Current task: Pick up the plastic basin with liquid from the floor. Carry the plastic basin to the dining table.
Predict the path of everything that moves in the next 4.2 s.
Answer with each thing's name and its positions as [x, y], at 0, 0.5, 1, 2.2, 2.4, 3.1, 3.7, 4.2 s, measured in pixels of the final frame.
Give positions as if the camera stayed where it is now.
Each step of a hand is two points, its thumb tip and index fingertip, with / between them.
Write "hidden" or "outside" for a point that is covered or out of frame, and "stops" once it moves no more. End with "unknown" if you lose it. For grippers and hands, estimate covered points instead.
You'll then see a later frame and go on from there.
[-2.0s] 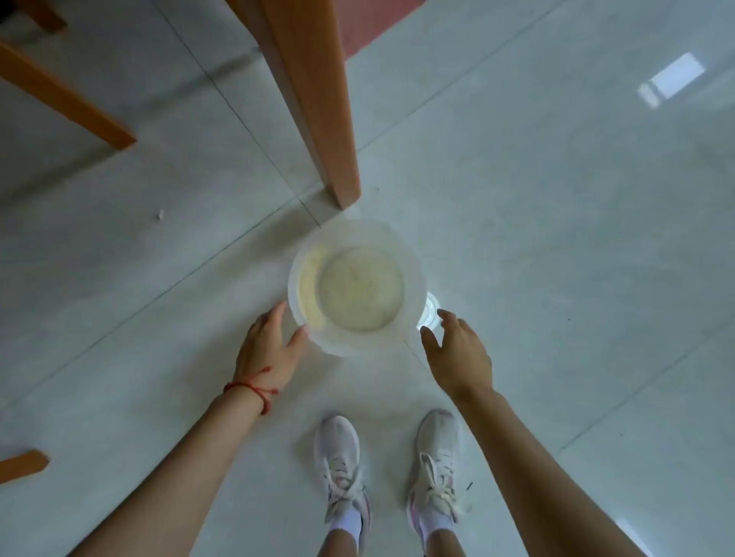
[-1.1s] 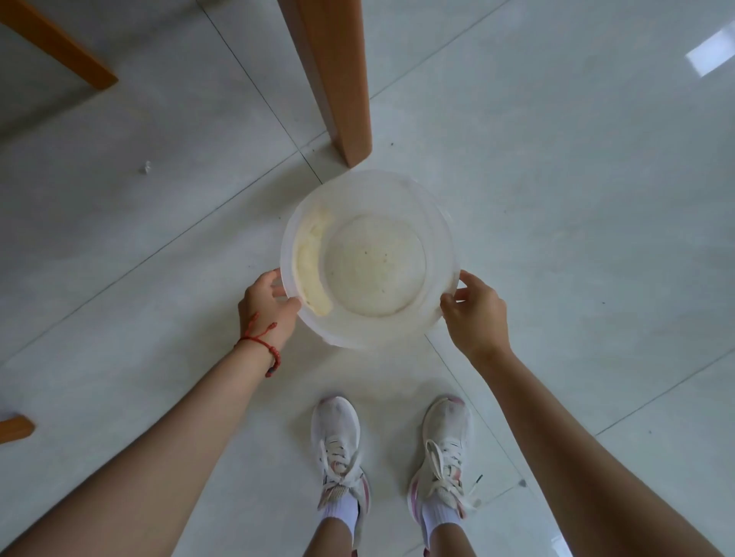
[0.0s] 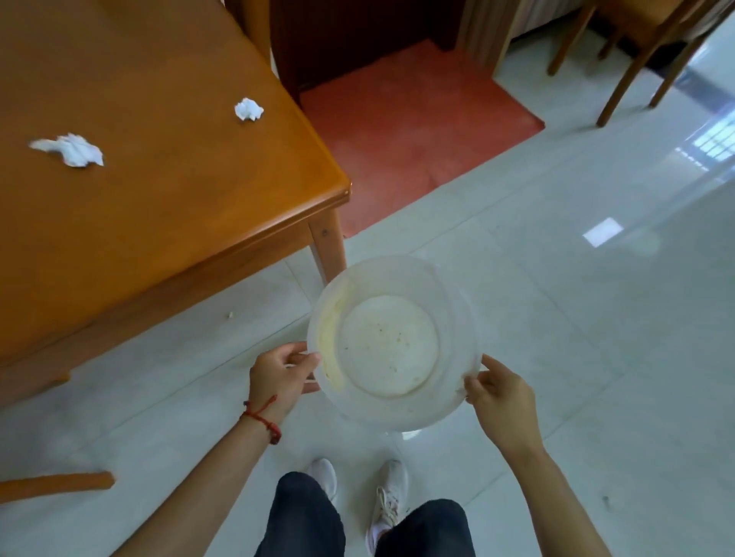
translucent plastic basin: [394, 342] [456, 311] [484, 178] [453, 75] [427, 75] [376, 65] [376, 79] [366, 90]
left hand: [318, 352]/[312, 342] [366, 316]/[367, 318] [404, 197]/[399, 208] [421, 114]/[422, 129] [398, 119]/[400, 133] [380, 109]/[381, 116] [406, 113]/[399, 116] [397, 122]/[392, 125]
right hand: [470, 375]/[460, 355] [558, 333]/[540, 335] [573, 200]/[556, 179] [506, 47]/[488, 49] [475, 42]/[458, 44] [399, 22]/[389, 34] [373, 41]/[356, 52] [359, 55]/[344, 67]

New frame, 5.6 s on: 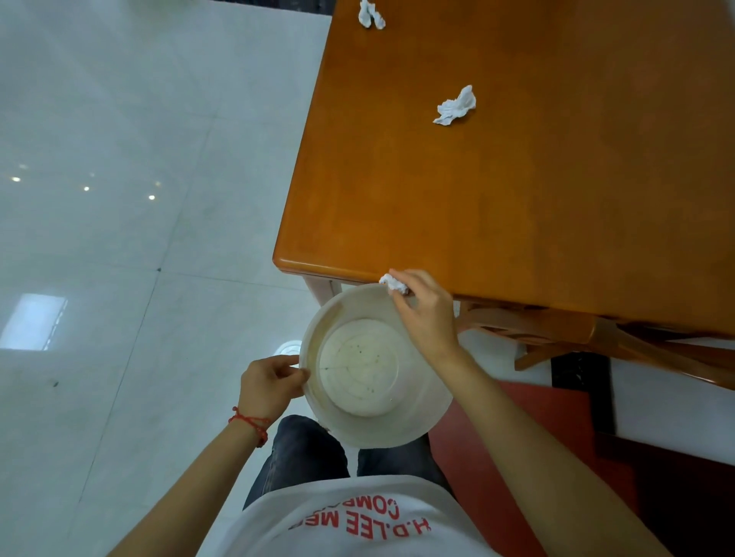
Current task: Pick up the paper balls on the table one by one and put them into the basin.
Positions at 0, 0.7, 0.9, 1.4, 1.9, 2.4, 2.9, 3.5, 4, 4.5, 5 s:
translucent plastic basin: [374, 366] [338, 386] [302, 389] [172, 376] [147, 308] [172, 213] [212, 141] [234, 111] [242, 93] [244, 98] [248, 104]
small crumpled white paper ball: [394, 284] [373, 385] [340, 388] [213, 380] [187, 313] [209, 222] [236, 158] [254, 132] [248, 114] [246, 119] [249, 126]
left hand: [306, 370]/[312, 362] [267, 405]/[268, 395] [227, 412]/[231, 402] [91, 391]/[103, 379] [66, 320]/[75, 311] [99, 215]/[106, 214] [153, 123]/[162, 123] [191, 83]/[199, 84] [219, 60]/[228, 65] [229, 60]/[239, 65] [230, 57]/[234, 62]
right hand: [394, 288]/[392, 269] [368, 359]/[375, 327] [351, 359]/[359, 330] [252, 370]/[258, 344] [221, 302]/[233, 279] [242, 213]/[256, 196] [262, 160]/[279, 152] [267, 134]/[284, 137] [258, 125]/[274, 127] [253, 131]/[270, 136] [319, 95]/[345, 111]

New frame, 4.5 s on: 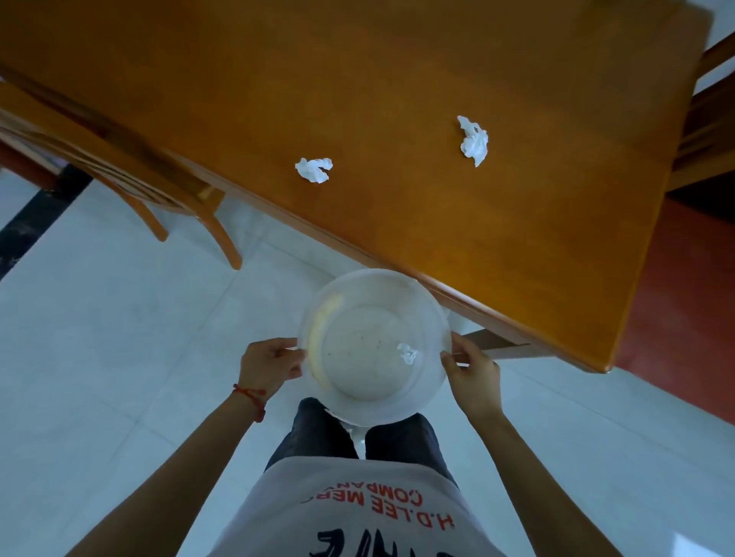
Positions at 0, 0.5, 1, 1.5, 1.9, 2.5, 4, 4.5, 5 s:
translucent plastic basin: [374, 348] [375, 346] [371, 344] [372, 342] [374, 342] [375, 347] [249, 307] [261, 284] [267, 286]
small crumpled white paper ball: [407, 354] [408, 354] [407, 348] [408, 345] [408, 346] hidden [283, 319] [293, 291] [293, 293]
long crumpled white paper ball: [473, 141] [473, 141] [473, 141] [467, 148] [436, 193] [369, 335] [249, 298] [260, 275] [262, 272]
left hand: [302, 353]/[303, 343] [300, 350]/[303, 347] [298, 343]/[301, 332] [297, 343]/[311, 330] [299, 346]/[309, 333] [301, 352]/[300, 342] [178, 306]/[184, 299] [194, 284]/[199, 281] [197, 283]/[202, 273]
right hand: [444, 349]/[444, 333] [463, 257]/[475, 239] [468, 157]/[478, 132] [467, 155]/[463, 149] [434, 202]/[437, 188] [392, 328]/[395, 304] [315, 306]/[323, 293] [324, 278]/[332, 272] [323, 219]/[342, 206]

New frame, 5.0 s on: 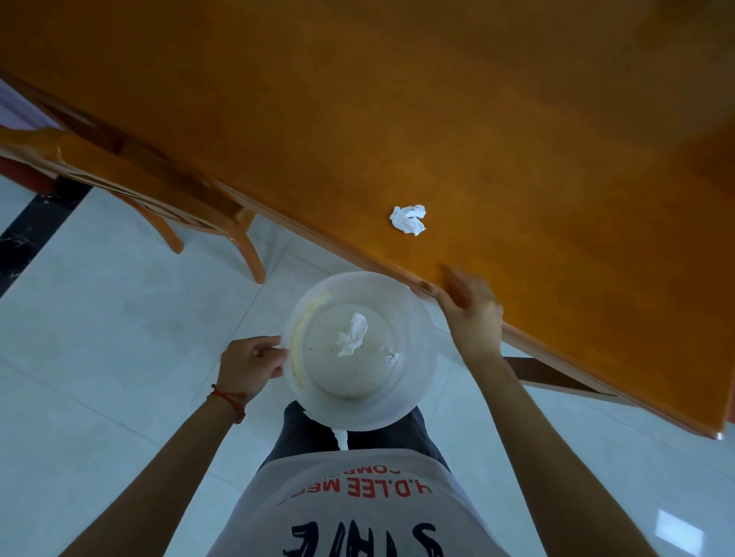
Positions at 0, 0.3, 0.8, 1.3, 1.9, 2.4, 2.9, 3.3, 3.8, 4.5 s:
translucent plastic basin: [359, 350] [360, 351] [361, 352] [361, 352] [320, 338] [249, 358] [140, 392] [4, 406] outside outside
small crumpled white paper ball: [389, 358] [394, 361] [394, 358] [379, 347] [360, 333] [285, 335] [170, 362] [39, 372] outside outside
long crumpled white paper ball: [353, 334] [356, 338] [357, 336] [359, 339] [314, 327] [237, 349] [126, 389] outside outside outside
forked crumpled white paper ball: [408, 219] [408, 219] [409, 229] [359, 285] [295, 357] [231, 390] [129, 432] outside outside outside
left hand: [285, 350]/[288, 337] [285, 351]/[282, 338] [286, 352]/[285, 342] [283, 356]/[284, 349] [245, 368]/[248, 358] [187, 422]/[184, 409] [90, 472]/[88, 460] outside outside outside
right hand: [433, 285]/[448, 266] [407, 229]/[417, 201] [409, 229]/[406, 213] [358, 339]/[361, 307] [381, 317]/[391, 291] [307, 311]/[303, 293] [191, 334]/[188, 313] [60, 343]/[60, 322] outside outside

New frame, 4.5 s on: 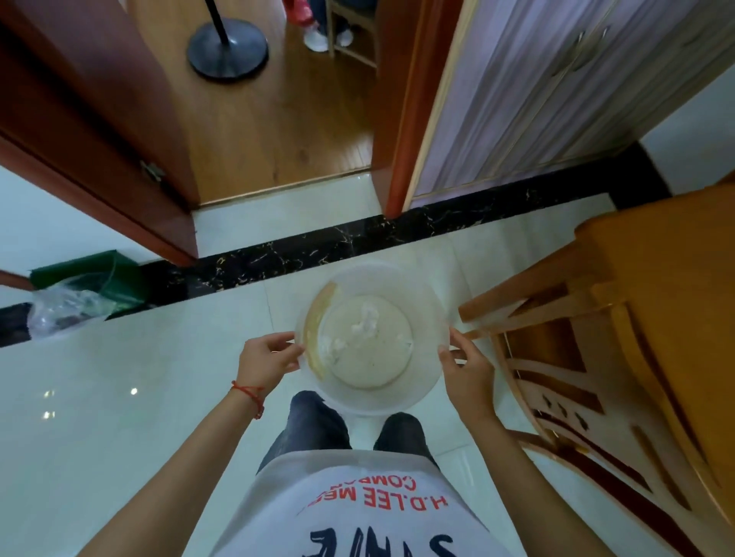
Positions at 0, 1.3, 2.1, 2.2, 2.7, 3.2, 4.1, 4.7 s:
translucent plastic basin: [372, 338] [467, 168] [554, 140] [571, 136] [626, 127] [661, 122] [658, 141] [656, 142]
small crumpled white paper ball: [404, 343] [488, 189] [566, 164] [582, 159] [630, 151] [656, 141] [655, 164] [655, 166]
long crumpled white paper ball: [365, 323] [469, 157] [559, 133] [576, 129] [634, 123] [669, 119] [668, 141] [668, 142]
forked crumpled white paper ball: [336, 348] [435, 156] [527, 121] [543, 117] [606, 104] [647, 97] [646, 116] [647, 117]
left hand: [304, 345]/[301, 335] [419, 139]/[420, 139] [523, 99]/[523, 102] [540, 95]/[541, 98] [605, 87]/[606, 92] [647, 85]/[646, 93] [660, 89]/[660, 98] [659, 89]/[660, 98]
right hand: [443, 344]/[444, 327] [513, 202]/[523, 197] [589, 184]/[601, 187] [604, 180]/[614, 182] [649, 169]/[656, 168] [674, 153]/[687, 152] [710, 172]/[724, 191] outside

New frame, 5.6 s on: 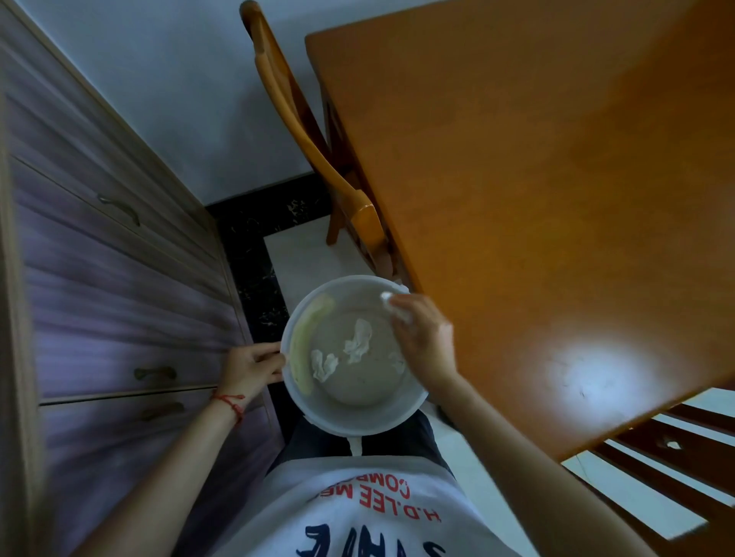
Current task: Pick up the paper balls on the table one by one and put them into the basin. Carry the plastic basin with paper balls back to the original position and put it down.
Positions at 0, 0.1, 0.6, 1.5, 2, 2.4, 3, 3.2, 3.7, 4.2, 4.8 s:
translucent plastic basin: [357, 355] [360, 355] [359, 358] [364, 421] [374, 507] outside outside outside outside outside outside
small crumpled white paper ball: [396, 362] [396, 362] [395, 366] [409, 422] [421, 509] outside outside outside outside outside outside
long crumpled white paper ball: [358, 341] [355, 344] [357, 344] [363, 403] [373, 488] outside outside outside outside outside outside
forked crumpled white paper ball: [324, 366] [323, 365] [321, 370] [328, 440] [335, 528] outside outside outside outside outside outside
compact crumpled white paper ball: [395, 307] [392, 320] [379, 383] [390, 437] [398, 520] outside outside outside outside outside outside
left hand: [284, 359]/[288, 345] [285, 357]/[287, 343] [286, 361]/[290, 348] [285, 439]/[284, 420] [290, 525]/[286, 503] outside/[337, 537] outside outside outside outside outside
right hand: [397, 314]/[390, 297] [365, 349]/[361, 323] [427, 356]/[440, 330] [442, 405]/[438, 390] [458, 500]/[453, 484] outside outside outside outside outside outside

